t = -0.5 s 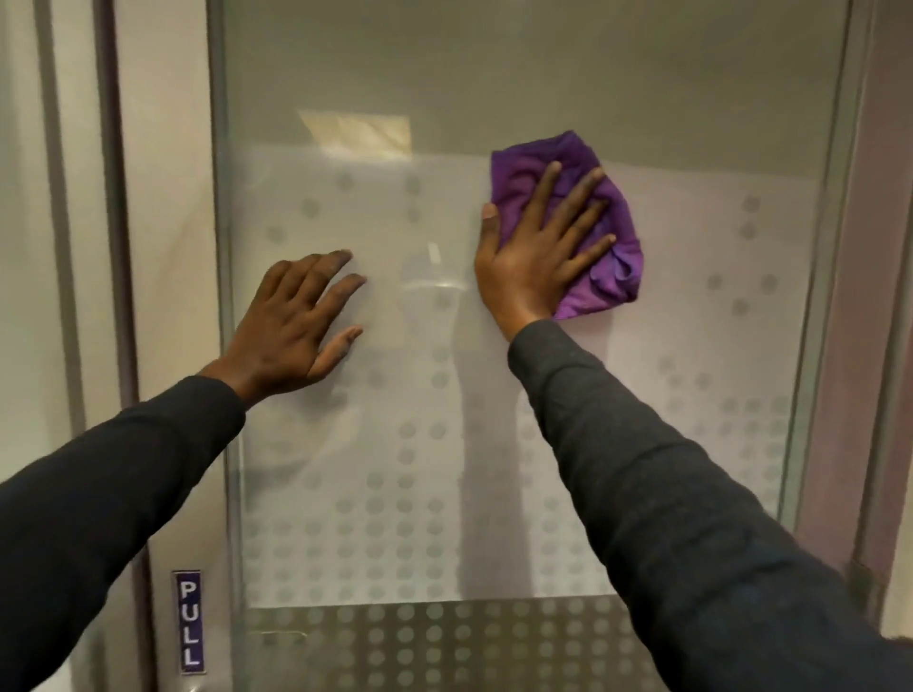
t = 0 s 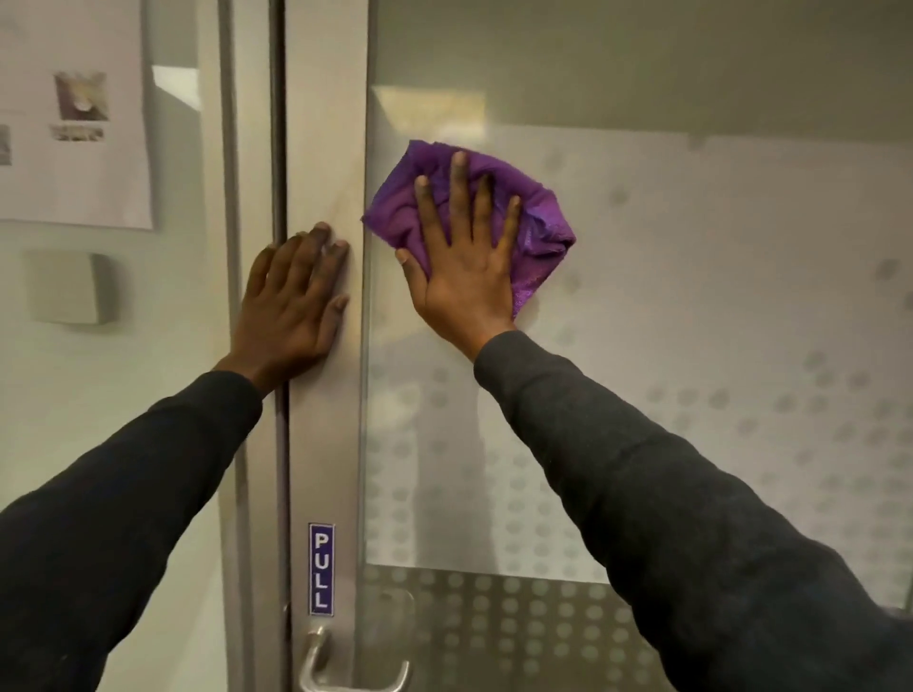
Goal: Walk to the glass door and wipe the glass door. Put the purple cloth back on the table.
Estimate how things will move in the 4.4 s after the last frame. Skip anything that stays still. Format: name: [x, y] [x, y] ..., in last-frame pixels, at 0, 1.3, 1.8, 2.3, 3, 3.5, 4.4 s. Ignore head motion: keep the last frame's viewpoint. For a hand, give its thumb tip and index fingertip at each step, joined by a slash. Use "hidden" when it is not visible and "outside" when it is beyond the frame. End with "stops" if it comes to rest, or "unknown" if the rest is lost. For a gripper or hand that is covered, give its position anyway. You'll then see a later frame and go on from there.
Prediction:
purple cloth: [471, 225] outside outside hidden hidden hidden hidden
left hand: [341, 294]/[334, 235] [408, 627]/[415, 569] outside unknown
right hand: [405, 245]/[434, 182] [500, 678]/[490, 674] outside unknown

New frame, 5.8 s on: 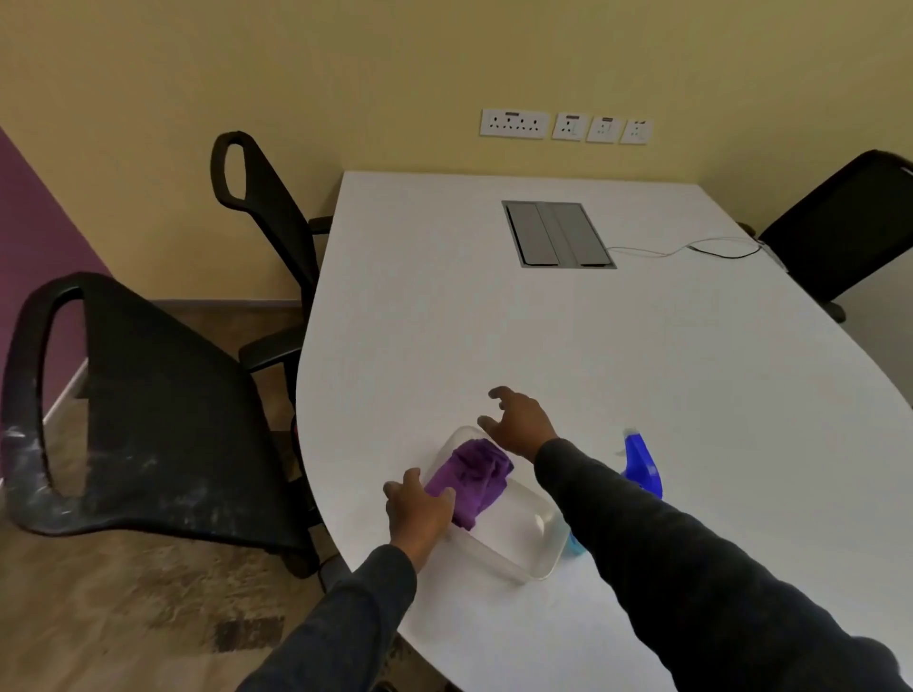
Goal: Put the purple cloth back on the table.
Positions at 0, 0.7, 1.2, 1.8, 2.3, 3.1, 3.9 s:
spray bottle with blue trigger: [625, 485] [625, 485] [614, 496] [653, 442] [576, 460] [560, 505] [553, 508]
left hand: [449, 489]/[419, 472] [484, 518]/[438, 492] [489, 518]/[441, 499] [490, 515]/[437, 495] [487, 514]/[432, 491] [479, 517]/[425, 490] [474, 545]/[434, 507]
right hand: [481, 419]/[493, 397] [579, 519]/[588, 540] [603, 494]/[614, 472] [646, 431]/[658, 412] [571, 449]/[584, 425] [553, 494]/[573, 474] [551, 554]/[579, 538]

